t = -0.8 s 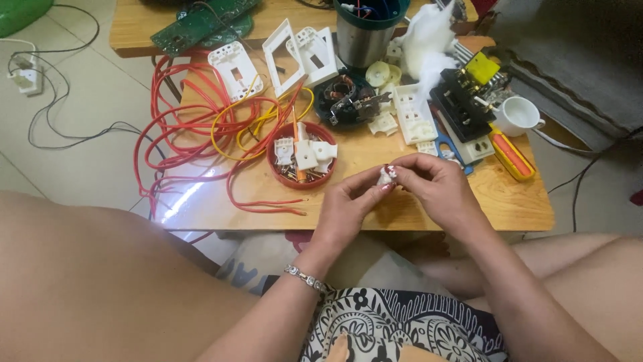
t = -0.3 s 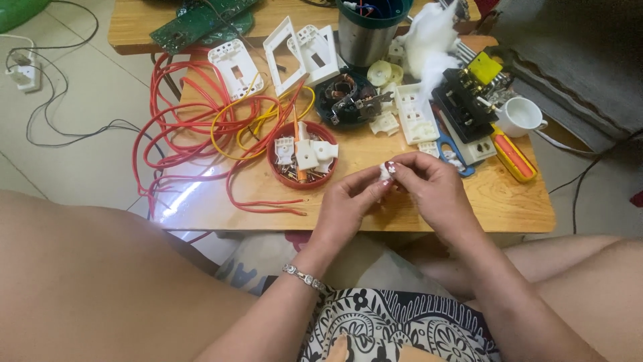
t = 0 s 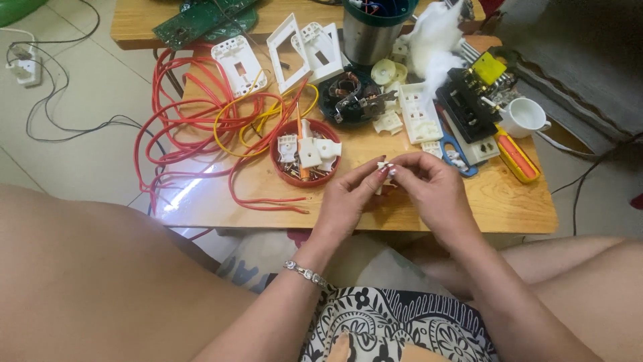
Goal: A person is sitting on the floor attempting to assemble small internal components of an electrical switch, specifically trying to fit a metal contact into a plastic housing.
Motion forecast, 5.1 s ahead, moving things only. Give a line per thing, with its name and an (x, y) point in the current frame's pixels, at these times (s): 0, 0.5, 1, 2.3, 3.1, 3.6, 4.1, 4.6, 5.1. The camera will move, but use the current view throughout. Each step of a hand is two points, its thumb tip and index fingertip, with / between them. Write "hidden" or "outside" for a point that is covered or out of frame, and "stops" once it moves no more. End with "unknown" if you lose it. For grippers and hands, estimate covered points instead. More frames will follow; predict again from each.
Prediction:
right hand: (395, 172)/(391, 164) (392, 172)/(388, 163) (395, 172)/(391, 167) (390, 175)/(386, 172) (391, 186)/(386, 180) (390, 194)/(384, 188) stops

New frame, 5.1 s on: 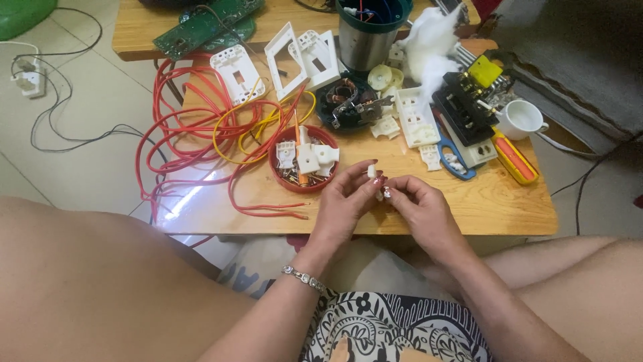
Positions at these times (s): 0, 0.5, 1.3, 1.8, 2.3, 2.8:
left hand: (382, 182)/(371, 163) (381, 178)/(369, 161) (386, 186)/(372, 164) (387, 185)/(373, 164) (387, 187)/(376, 163) (383, 195)/(379, 165)

